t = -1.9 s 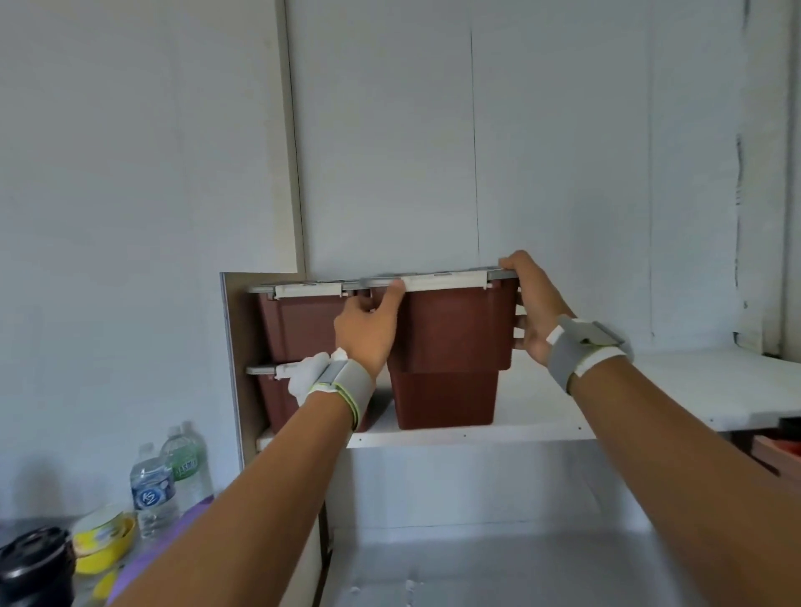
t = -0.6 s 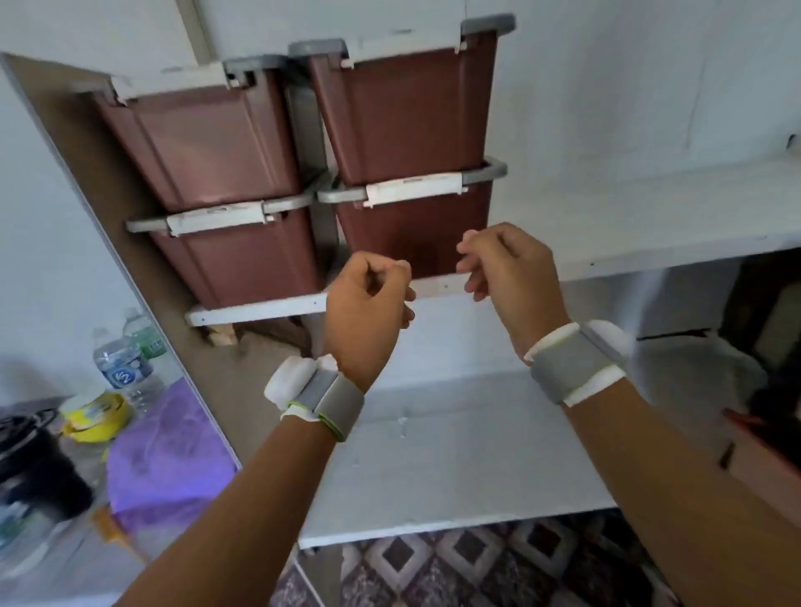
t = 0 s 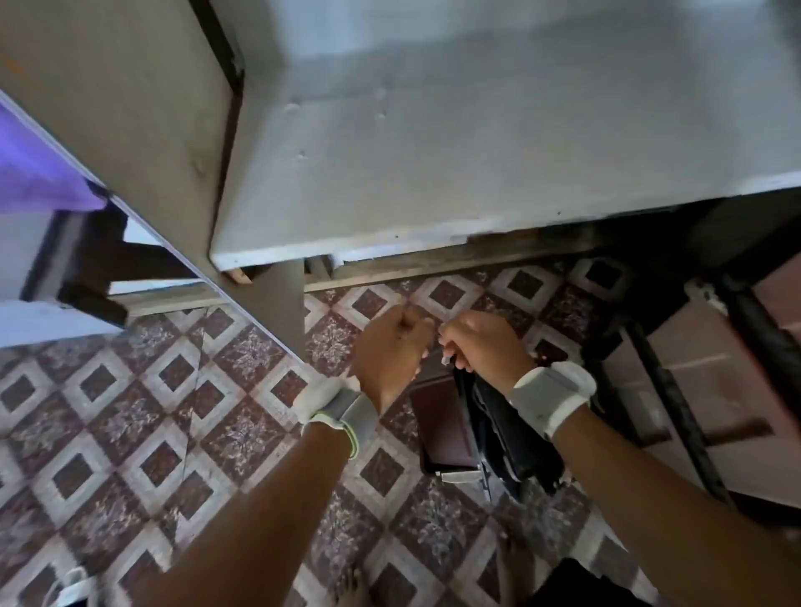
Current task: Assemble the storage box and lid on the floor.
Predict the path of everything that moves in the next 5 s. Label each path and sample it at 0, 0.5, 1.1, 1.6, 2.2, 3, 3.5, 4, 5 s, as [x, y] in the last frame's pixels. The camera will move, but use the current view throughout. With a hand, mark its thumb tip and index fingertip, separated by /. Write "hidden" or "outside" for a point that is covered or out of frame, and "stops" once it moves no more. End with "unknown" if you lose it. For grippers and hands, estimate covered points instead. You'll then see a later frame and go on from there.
gray plastic lid: [519, 432] [519, 432] [519, 432] [499, 437] [506, 419] [337, 452] [340, 456] [329, 466] [344, 492]
gray plastic lid: [494, 438] [494, 438] [494, 438] [494, 438] [494, 438] [494, 438] hidden hidden [501, 461]
left hand: [427, 321]/[422, 340] [423, 380]/[421, 387] [478, 408]/[473, 413] [487, 427]/[449, 412] [531, 398]/[514, 389] [291, 486]/[292, 490] [312, 508]/[312, 492] [311, 494]/[311, 493] [496, 424]/[490, 412]
right hand: [442, 333]/[445, 348] [434, 349]/[435, 358] [483, 403]/[486, 403] [492, 444]/[502, 425] [521, 411]/[521, 404] [357, 462]/[378, 434] [367, 473]/[371, 457] [352, 467]/[358, 453] [505, 445]/[516, 437]

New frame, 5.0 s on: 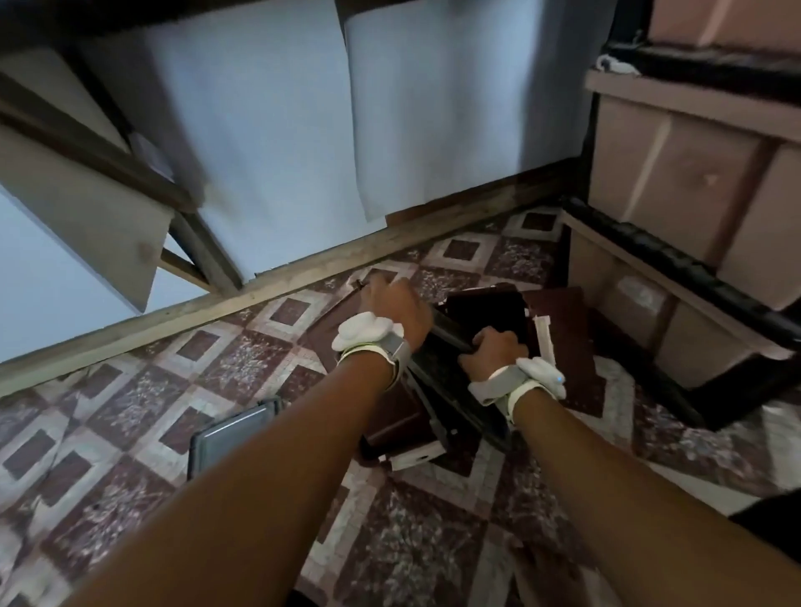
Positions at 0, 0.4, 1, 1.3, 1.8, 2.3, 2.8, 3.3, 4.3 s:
gray plastic lid: [451, 363] [450, 330] [331, 281] [141, 356] [95, 492] [172, 505] [130, 530] stops
gray plastic lid: [419, 390] [419, 390] [419, 390] [419, 390] [419, 390] [419, 390] [419, 390] [419, 390] [309, 273]
light gray checkered lid: [417, 374] [417, 374] [417, 374] [417, 374] [417, 374] [417, 374] [417, 374] [459, 385] [417, 289]
left hand: [422, 301]/[413, 298] [435, 285]/[405, 286] [255, 235]/[265, 246] [108, 373]/[124, 362] [142, 534]/[146, 505] [225, 544]/[229, 553] [200, 435]/[206, 443] [383, 314]/[375, 337] [253, 254]/[245, 254]
right hand: [460, 358]/[476, 349] [467, 319]/[478, 325] [382, 314]/[373, 303] [274, 362]/[278, 353] [206, 462]/[230, 461] [261, 512]/[258, 505] [234, 420]/[228, 427] [421, 327]/[423, 324] [433, 328]/[439, 327]

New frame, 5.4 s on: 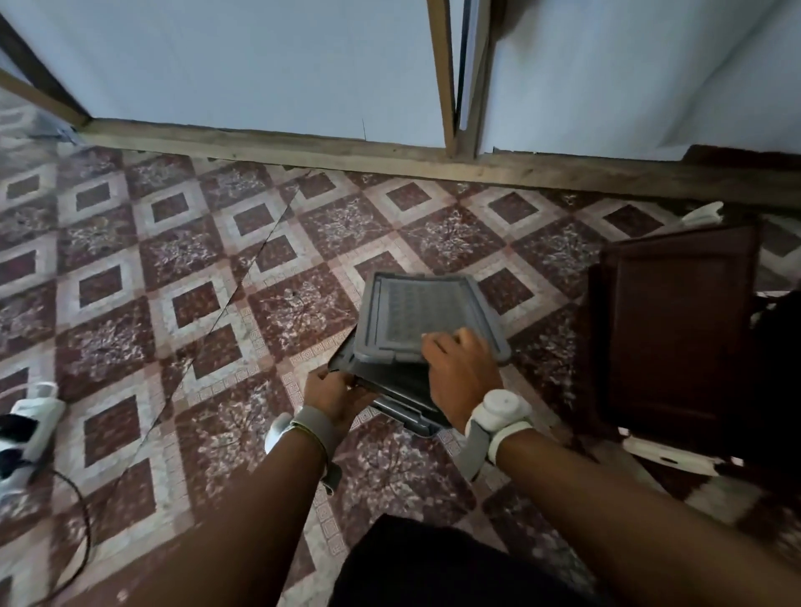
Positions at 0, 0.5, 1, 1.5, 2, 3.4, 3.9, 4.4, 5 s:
gray plastic lid: [394, 375] [468, 320] [451, 384] stops
light gray checkered lid: [425, 318] [412, 340] [421, 334] stops
maroon storage box: [680, 332] [680, 332] [680, 332] [698, 343] [685, 341] [617, 506] [618, 497] [613, 455] [639, 456]
left hand: [355, 385]/[356, 373] [354, 362]/[347, 378] [580, 217]/[550, 237] [775, 309]/[727, 249] [780, 289]/[705, 208] unknown
right hand: [443, 368]/[427, 355] [431, 397]/[423, 389] [588, 313]/[581, 312] [755, 399]/[772, 385] [754, 410]/[739, 385] [786, 586]/outside [748, 571]/[777, 561] [708, 485]/[730, 487] [509, 345]/[525, 359]

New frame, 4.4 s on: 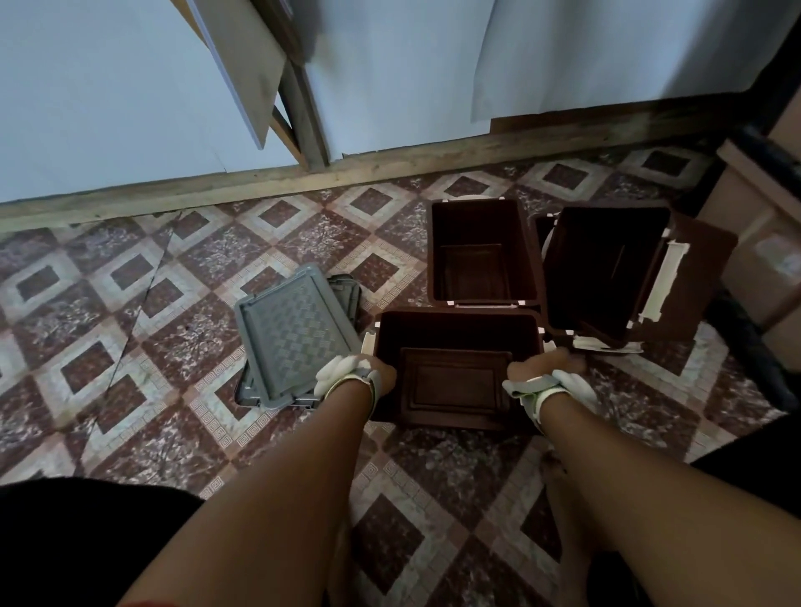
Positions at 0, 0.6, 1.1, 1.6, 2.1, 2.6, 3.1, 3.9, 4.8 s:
light gray checkered lid: [297, 335] [297, 335] [292, 322] [283, 303] [399, 282] [470, 346] [460, 384] [440, 388] [441, 387]
maroon storage box: [457, 369] [472, 363] [472, 363] [472, 363] [472, 363] [472, 363] [472, 363] [439, 404] [440, 406]
left hand: [382, 372]/[366, 382] [271, 332]/[255, 342] [289, 350]/[263, 364] [236, 314]/[221, 343] [370, 315]/[350, 334] [387, 322]/[356, 323] [369, 366]/[363, 372] [363, 383]/[346, 384] [351, 364]/[349, 382]
right hand: [509, 364]/[529, 362] [341, 307]/[352, 313] [322, 327]/[338, 318] [336, 300]/[352, 293] [457, 293]/[463, 288] [543, 334]/[558, 333] [537, 373]/[543, 364] [523, 367]/[538, 342] [529, 349]/[540, 366]

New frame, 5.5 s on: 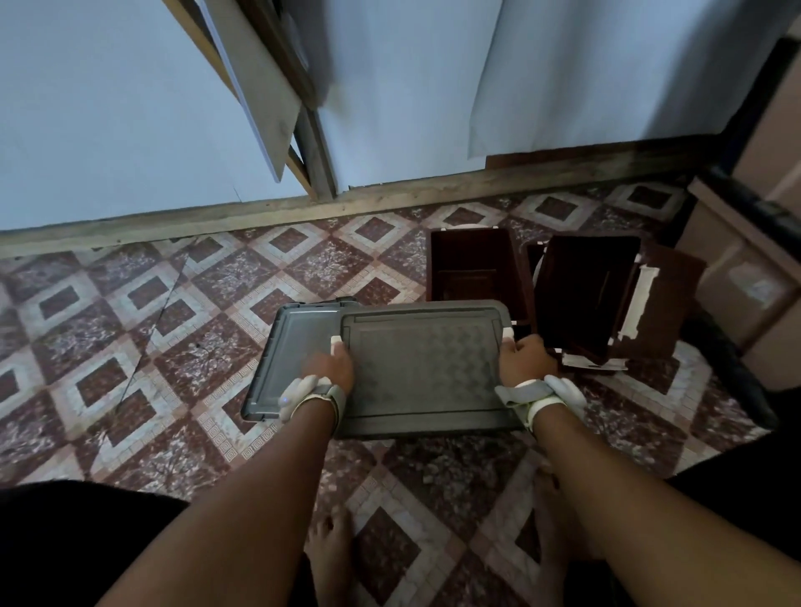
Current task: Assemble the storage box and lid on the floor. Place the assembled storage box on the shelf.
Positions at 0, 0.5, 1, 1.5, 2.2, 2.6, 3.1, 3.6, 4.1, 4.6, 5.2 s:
light gray checkered lid: [423, 367] [385, 113] outside hidden outside outside outside outside hidden hidden hidden
maroon storage box: [423, 390] [404, 236] outside outside outside outside outside outside hidden hidden hidden
maroon storage box: [476, 269] [476, 269] [476, 269] [476, 269] [476, 269] [476, 269] [476, 269] [476, 269] [476, 269] [473, 269] [433, 287]
left hand: [334, 336]/[325, 362] [240, 81]/[256, 154] outside unknown
right hand: [511, 331]/[519, 351] [538, 40]/[542, 78] outside outside outside outside outside [390, 12]/[386, 19] [473, 319]/[471, 337] [470, 307]/[460, 331] [451, 309]/[448, 318]

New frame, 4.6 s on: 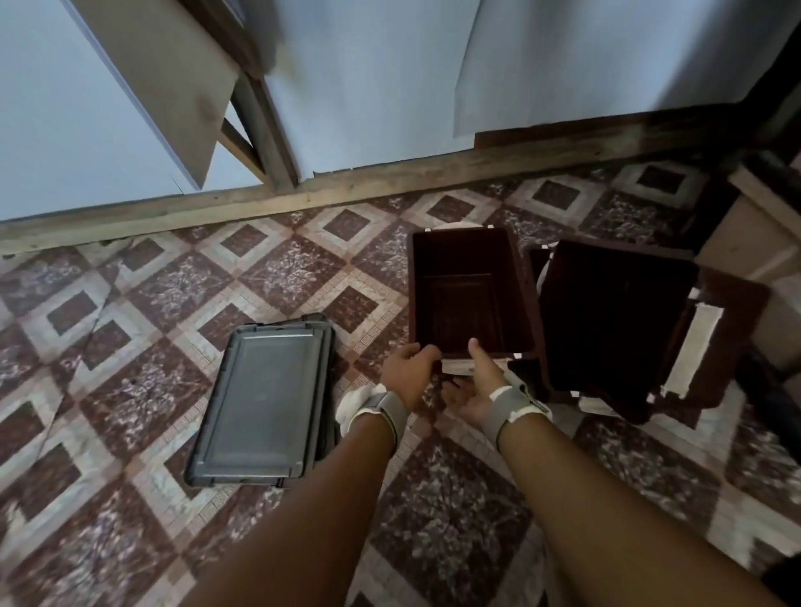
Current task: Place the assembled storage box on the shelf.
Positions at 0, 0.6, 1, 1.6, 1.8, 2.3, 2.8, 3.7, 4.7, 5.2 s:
gray plastic lid: [263, 403] [263, 403] [263, 403] [263, 403] [263, 403] [263, 403] [204, 422] [117, 418] [436, 445] [424, 451]
maroon storage box: [469, 298] [419, 330] [413, 324] [430, 419] [424, 416] [449, 408] stops
left hand: [438, 348]/[427, 350] [383, 363]/[380, 372] [342, 342]/[325, 356] [329, 445]/[316, 455] [335, 440]/[322, 446] [240, 412]/[226, 423] [193, 455]/[156, 470] [110, 384]/[111, 394] [344, 406]/[321, 404] [331, 430]/[318, 417]
right hand: [466, 343]/[453, 369] [442, 357]/[439, 365] [497, 328]/[513, 330] [511, 402]/[533, 411] [501, 400]/[524, 401] [269, 391]/[279, 386] [260, 445]/[300, 423] [269, 366]/[290, 381] [520, 375]/[521, 372] [516, 413]/[515, 390]

